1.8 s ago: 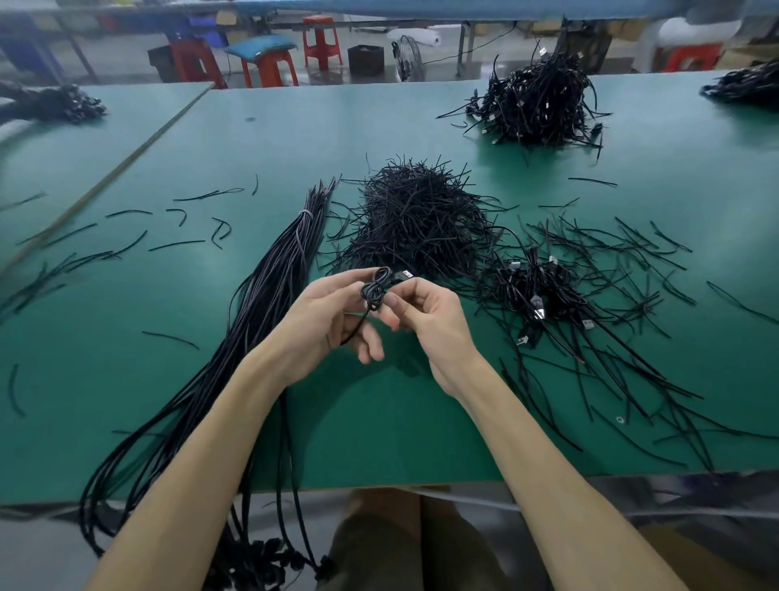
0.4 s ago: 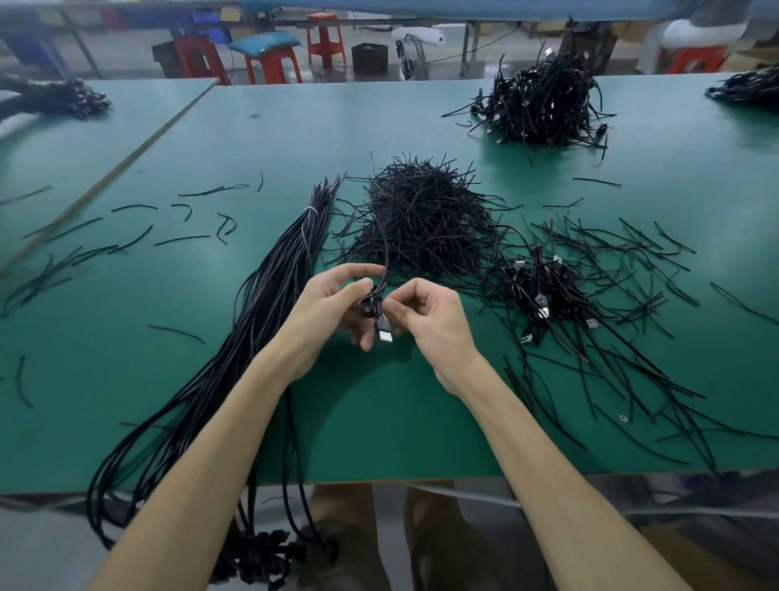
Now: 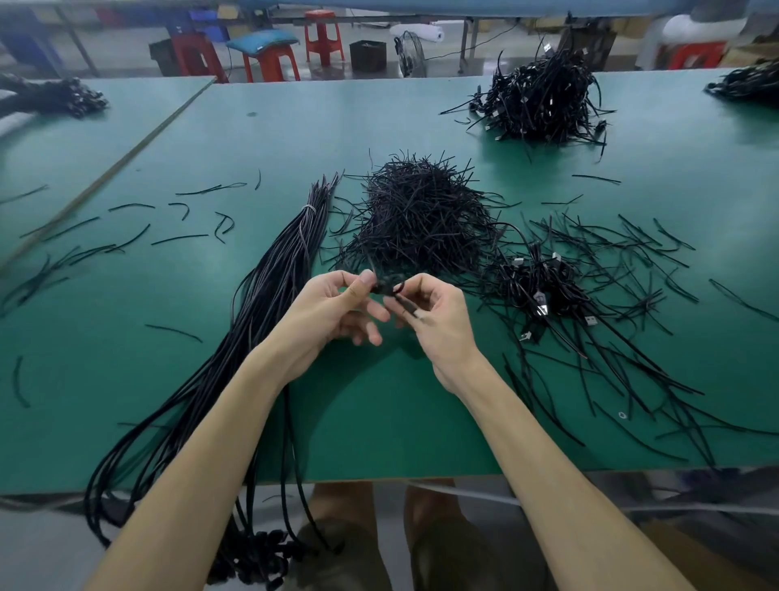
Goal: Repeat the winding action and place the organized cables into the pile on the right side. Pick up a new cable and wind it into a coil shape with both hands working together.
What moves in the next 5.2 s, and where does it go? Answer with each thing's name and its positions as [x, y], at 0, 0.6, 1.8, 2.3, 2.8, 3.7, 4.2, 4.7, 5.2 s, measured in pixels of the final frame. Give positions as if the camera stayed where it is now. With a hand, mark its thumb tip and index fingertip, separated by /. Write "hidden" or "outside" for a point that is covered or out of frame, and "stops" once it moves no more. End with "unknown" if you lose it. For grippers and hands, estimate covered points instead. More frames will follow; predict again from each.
black USB cable: [387, 288] [385, 279] [388, 286] [371, 300] [363, 299] [384, 284] [524, 240] hidden hidden
left hand: [374, 274]/[369, 294] [373, 270]/[361, 301] [370, 283]/[380, 274] [375, 278]/[378, 282] [366, 270]/[376, 290] [365, 270]/[376, 278] [314, 274]/[300, 269] [289, 286]/[277, 295] [319, 292]/[314, 298]
right hand: [385, 300]/[394, 303] [390, 293]/[395, 300] [392, 301]/[395, 302] [380, 303]/[389, 309] [382, 302]/[388, 308] [393, 289]/[404, 282] [547, 264]/[543, 266] [542, 276]/[504, 272] [360, 324]/[356, 323]

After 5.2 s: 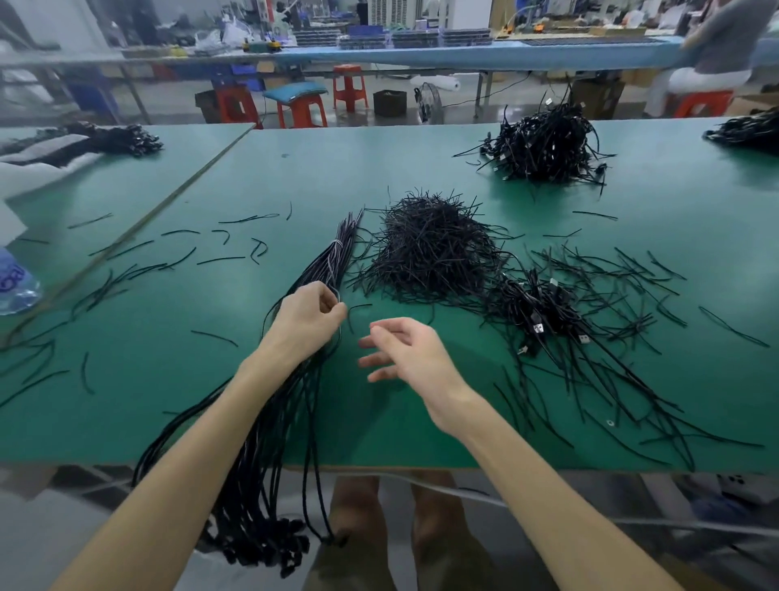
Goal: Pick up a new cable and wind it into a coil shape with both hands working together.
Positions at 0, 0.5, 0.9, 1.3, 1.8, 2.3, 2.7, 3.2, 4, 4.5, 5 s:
black USB cable: hidden hidden hidden hidden [329, 335] [365, 361] [397, 363] [377, 352] [384, 325] [418, 295] [399, 298]
left hand: [341, 305]/[336, 310] [316, 313]/[301, 291] [302, 322]/[300, 293] [311, 322]/[304, 295] [320, 325]/[306, 294] [280, 304]/[277, 276] [303, 297]/[306, 285] [401, 336]/[401, 355] [415, 272]/[428, 276] [353, 289]/[380, 285] [292, 255]/[328, 253]
right hand: [375, 331]/[372, 331] [325, 333]/[329, 330] [327, 332]/[318, 338] [322, 315]/[329, 317] [334, 310]/[335, 320] [390, 287]/[389, 294] [435, 293]/[430, 302] [451, 293]/[448, 295] [392, 301]/[382, 330] [452, 291]/[431, 299] [437, 294]/[424, 305]

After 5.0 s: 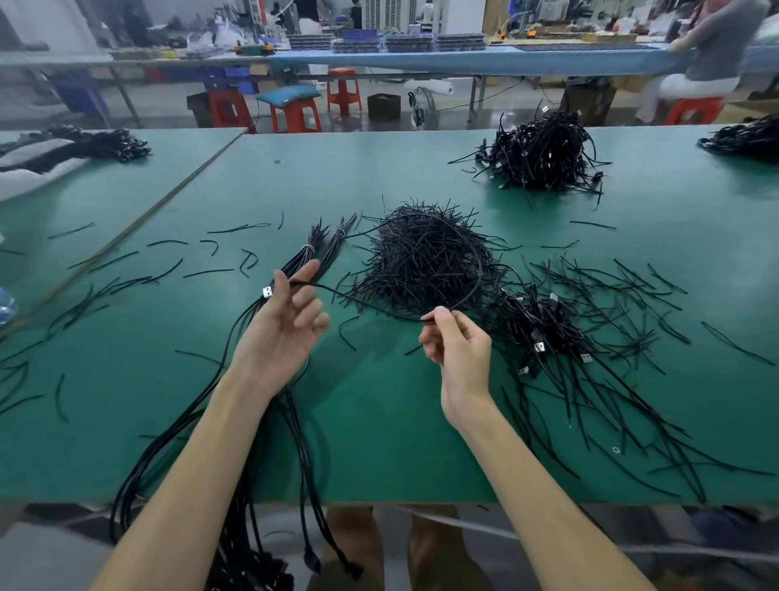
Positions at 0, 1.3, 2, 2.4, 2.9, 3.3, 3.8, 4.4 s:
black USB cable: [396, 316] [388, 343] [396, 345] [397, 331] [385, 328] [355, 323] [379, 346] [379, 322]
left hand: [283, 272]/[321, 270] [360, 308]/[380, 296] [384, 339]/[375, 379] [394, 359]/[402, 352] [377, 330]/[390, 312] [331, 293]/[364, 299] [383, 336]/[374, 377] [376, 325]/[387, 304]
right hand: [435, 311]/[422, 324] [404, 320]/[380, 338] [409, 317]/[400, 339] [428, 331]/[424, 323] [396, 344]/[387, 346] [406, 332]/[396, 331] [435, 302]/[412, 336] [418, 315]/[383, 334]

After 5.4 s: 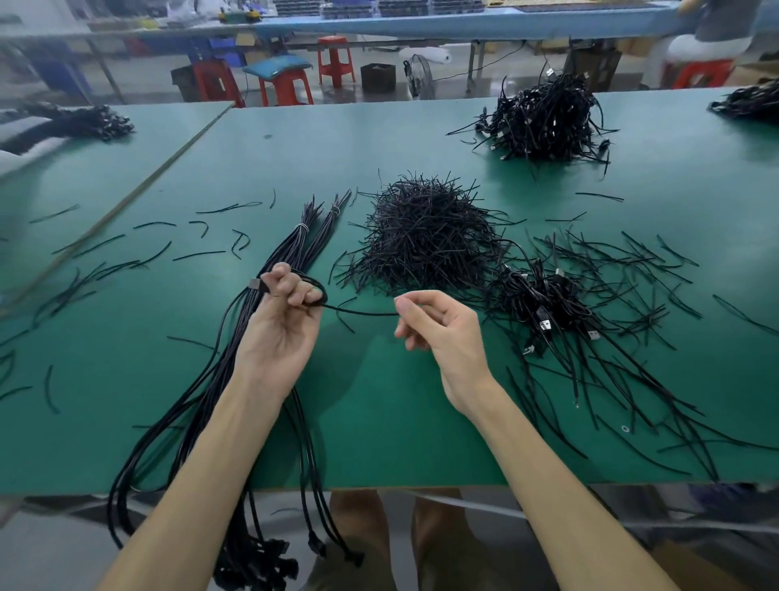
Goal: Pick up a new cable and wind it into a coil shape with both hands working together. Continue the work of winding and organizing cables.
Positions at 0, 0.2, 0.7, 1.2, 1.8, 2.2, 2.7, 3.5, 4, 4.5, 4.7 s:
black USB cable: [309, 294] [311, 299] [355, 308] [365, 311] [366, 311] [380, 313] [382, 321] [376, 318] [387, 325] [348, 277] [337, 273]
left hand: [282, 270]/[286, 269] [298, 276]/[310, 271] [364, 306]/[384, 311] [371, 308]/[397, 308] [374, 309]/[398, 307] [375, 314]/[370, 315] [375, 320]/[366, 315] [369, 313]/[365, 311] [382, 313]/[378, 323] [332, 279]/[338, 307] [319, 270]/[333, 304]
right hand: [400, 305]/[398, 307] [418, 296]/[435, 279] [360, 337]/[366, 293] [369, 341]/[369, 303] [375, 338]/[370, 310] [376, 332]/[372, 309] [392, 329]/[369, 331] [397, 334]/[388, 315] [410, 344]/[392, 335] [403, 342]/[392, 300] [407, 322]/[433, 297]

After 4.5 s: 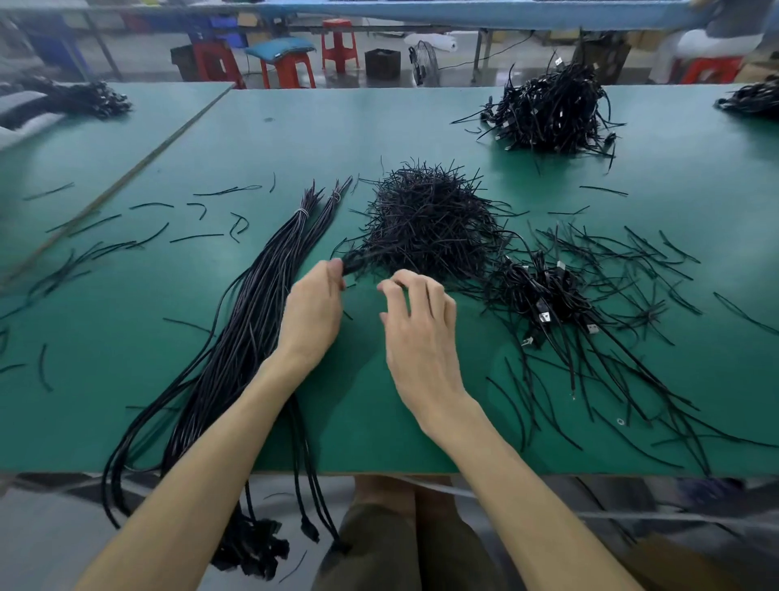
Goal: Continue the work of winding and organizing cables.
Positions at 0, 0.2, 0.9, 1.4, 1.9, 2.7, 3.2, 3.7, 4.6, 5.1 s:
black USB cable: [348, 263] [337, 259] [352, 268] [386, 288] [400, 299] [385, 297] [384, 310] [383, 305] [403, 303] [389, 316]
black twist tie: hidden hidden [400, 319] [423, 285] [406, 305] hidden hidden hidden hidden hidden
left hand: [332, 265]/[337, 294] [319, 256]/[332, 290] [337, 264]/[343, 298] [373, 285]/[359, 307] [384, 295]/[373, 319] [368, 285]/[352, 317] [377, 292]/[365, 330] [371, 284]/[358, 327] [388, 302]/[400, 303] [392, 317]/[386, 302]
right hand: [402, 330]/[392, 288] [406, 311]/[433, 286] [416, 315]/[416, 296] [408, 296]/[409, 296] [384, 307]/[419, 296] [368, 324]/[394, 296] [372, 332]/[378, 277] [375, 320]/[378, 320] [421, 313]/[413, 312] [398, 326]/[391, 326]

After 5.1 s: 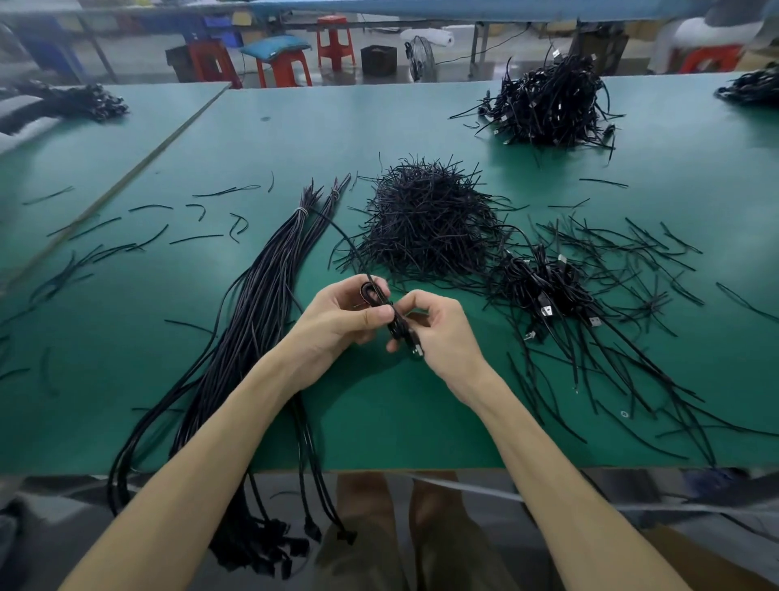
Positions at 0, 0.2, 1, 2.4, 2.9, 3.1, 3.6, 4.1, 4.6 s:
black USB cable: [389, 313] [392, 299] [399, 292] [395, 303] [393, 308] [386, 306] [388, 302] [387, 297] [381, 309]
left hand: [393, 314]/[386, 299] [391, 304]/[374, 294] [398, 323]/[395, 315] [374, 274]/[385, 318] [407, 329]/[412, 353] [409, 320]/[394, 338] [374, 313]/[405, 271] [394, 304]/[380, 294] [378, 288]/[400, 286]
right hand: [399, 323]/[392, 323] [384, 312]/[382, 312] [404, 307]/[407, 315] [408, 316]/[409, 315] [410, 310]/[412, 318] [408, 319]/[401, 319] [399, 307]/[402, 315] stops

